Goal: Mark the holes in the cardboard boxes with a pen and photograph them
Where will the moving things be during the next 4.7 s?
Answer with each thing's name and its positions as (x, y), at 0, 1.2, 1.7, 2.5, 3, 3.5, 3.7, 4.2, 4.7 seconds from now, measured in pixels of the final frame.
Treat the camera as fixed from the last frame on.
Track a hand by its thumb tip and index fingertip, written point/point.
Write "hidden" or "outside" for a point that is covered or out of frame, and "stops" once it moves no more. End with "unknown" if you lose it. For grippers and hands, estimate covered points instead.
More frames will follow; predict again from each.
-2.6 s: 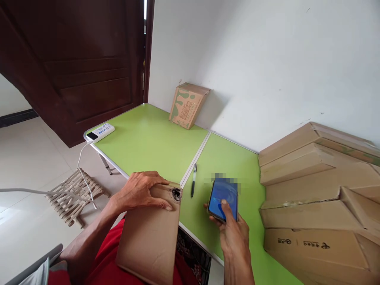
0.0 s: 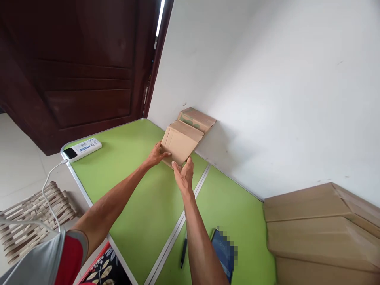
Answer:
left hand: (168, 149)/(166, 145) outside outside outside (148, 273)/(164, 273) outside/(164, 253) outside/(168, 239) outside/(153, 242) outside/(133, 260)

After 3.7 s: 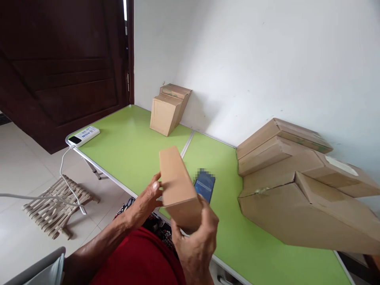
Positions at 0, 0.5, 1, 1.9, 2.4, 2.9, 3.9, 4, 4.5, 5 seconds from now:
black and grey pen: (181, 175) (181, 175) (181, 175) (181, 175) (218, 189) (183, 226) (196, 212) (183, 204) (185, 164) (184, 166)
flat printed cardboard box with round hole: (179, 190) (169, 193) (153, 218) (148, 229) (149, 228) (150, 233) (151, 234) (149, 234) (153, 226) (150, 229)
left hand: (155, 179)/(166, 171) (151, 193)/(157, 175) (136, 220)/(146, 188) (137, 200)/(135, 177) (143, 205)/(137, 178) (150, 224)/(142, 181) (152, 222)/(143, 182) (152, 221)/(143, 182) (147, 213)/(141, 182) (146, 212)/(141, 182)
right hand: (176, 210)/(207, 200) (170, 233)/(199, 204) (163, 191)/(185, 188) (181, 179)/(183, 183) (197, 179)/(197, 183) (164, 209)/(163, 205) (176, 198)/(173, 201) (171, 192)/(167, 196) (179, 163)/(183, 165) (189, 183)/(209, 189)

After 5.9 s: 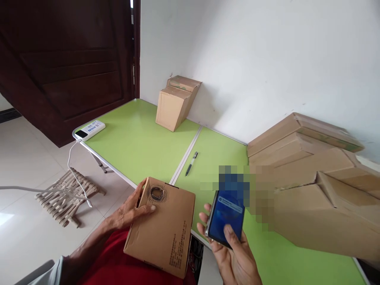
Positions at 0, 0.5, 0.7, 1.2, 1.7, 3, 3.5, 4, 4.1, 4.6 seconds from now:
smartphone: (228, 210) (167, 214) (169, 213) (222, 192) (215, 188) (213, 185) stops
flat printed cardboard box with round hole: (161, 226) (169, 233) (169, 235) (170, 231) (170, 231) (150, 152) (168, 118) (165, 116) stops
left hand: (154, 205)/(147, 179) (157, 210)/(156, 181) (158, 211)/(157, 182) (162, 209)/(156, 182) (161, 210)/(156, 182) (131, 130)/(148, 144) unknown
right hand: (225, 220)/(218, 210) (162, 230)/(167, 203) (165, 229)/(170, 204) (221, 190)/(217, 189) (214, 186)/(213, 191) (158, 163)/(171, 142) (169, 127)/(173, 124) (178, 141)/(186, 133) (206, 149)/(219, 139) (316, 242)/(351, 249)

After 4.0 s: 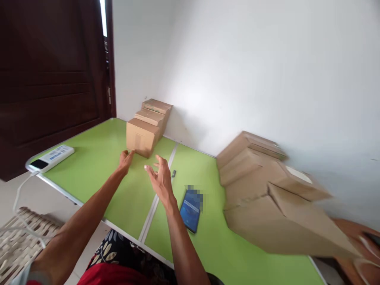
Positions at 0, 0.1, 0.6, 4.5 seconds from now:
worn cardboard box with torn corner: (279, 220) (279, 220) (279, 220) (147, 216)
left hand: (135, 148)/(133, 147) (134, 152)/(133, 152) (200, 210)/(194, 197) (123, 201)/(136, 183)
right hand: (155, 166)/(162, 156) (181, 175)/(191, 163) (283, 257)/(306, 255) unknown

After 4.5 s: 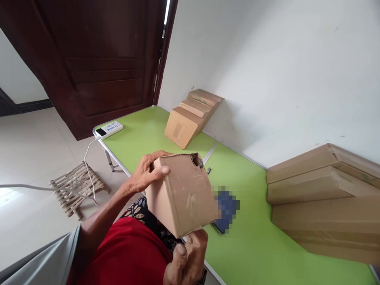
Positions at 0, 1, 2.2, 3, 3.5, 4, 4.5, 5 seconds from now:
black and grey pen: (208, 172) (208, 172) (203, 177) (245, 232) (251, 242) (258, 254) (233, 234) (243, 242)
worn cardboard box with torn corner: (181, 194) (167, 228) (158, 213) (171, 222) (170, 221) stops
left hand: (171, 170)/(178, 162) (187, 198)/(176, 191) (164, 178)/(173, 171) (168, 187)/(189, 183) (169, 186)/(186, 182) (168, 187)/(186, 182) (168, 186)/(189, 183) (165, 186)/(185, 183)

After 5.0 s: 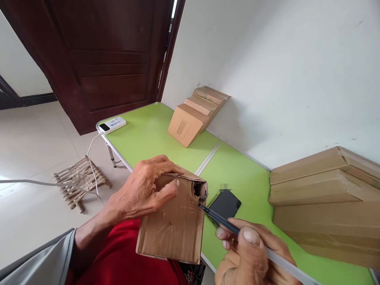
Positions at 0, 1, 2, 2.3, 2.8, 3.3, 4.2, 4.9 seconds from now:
smartphone: (224, 207) (224, 200) hidden hidden hidden hidden (221, 214) (220, 218)
black and grey pen: (252, 241) (210, 181) stops
worn cardboard box with torn corner: (172, 219) (170, 212) (173, 221) (165, 222) (165, 221) (172, 221) (171, 218) (164, 203)
left hand: (171, 182)/(192, 180) (171, 178)/(186, 175) (176, 183)/(194, 182) (172, 185)/(192, 182) (172, 186)/(190, 182) (170, 183)/(192, 182) (171, 181)/(185, 176) (153, 167)/(169, 163)
right hand: (246, 227)/(237, 224) (212, 192)/(228, 200) unknown

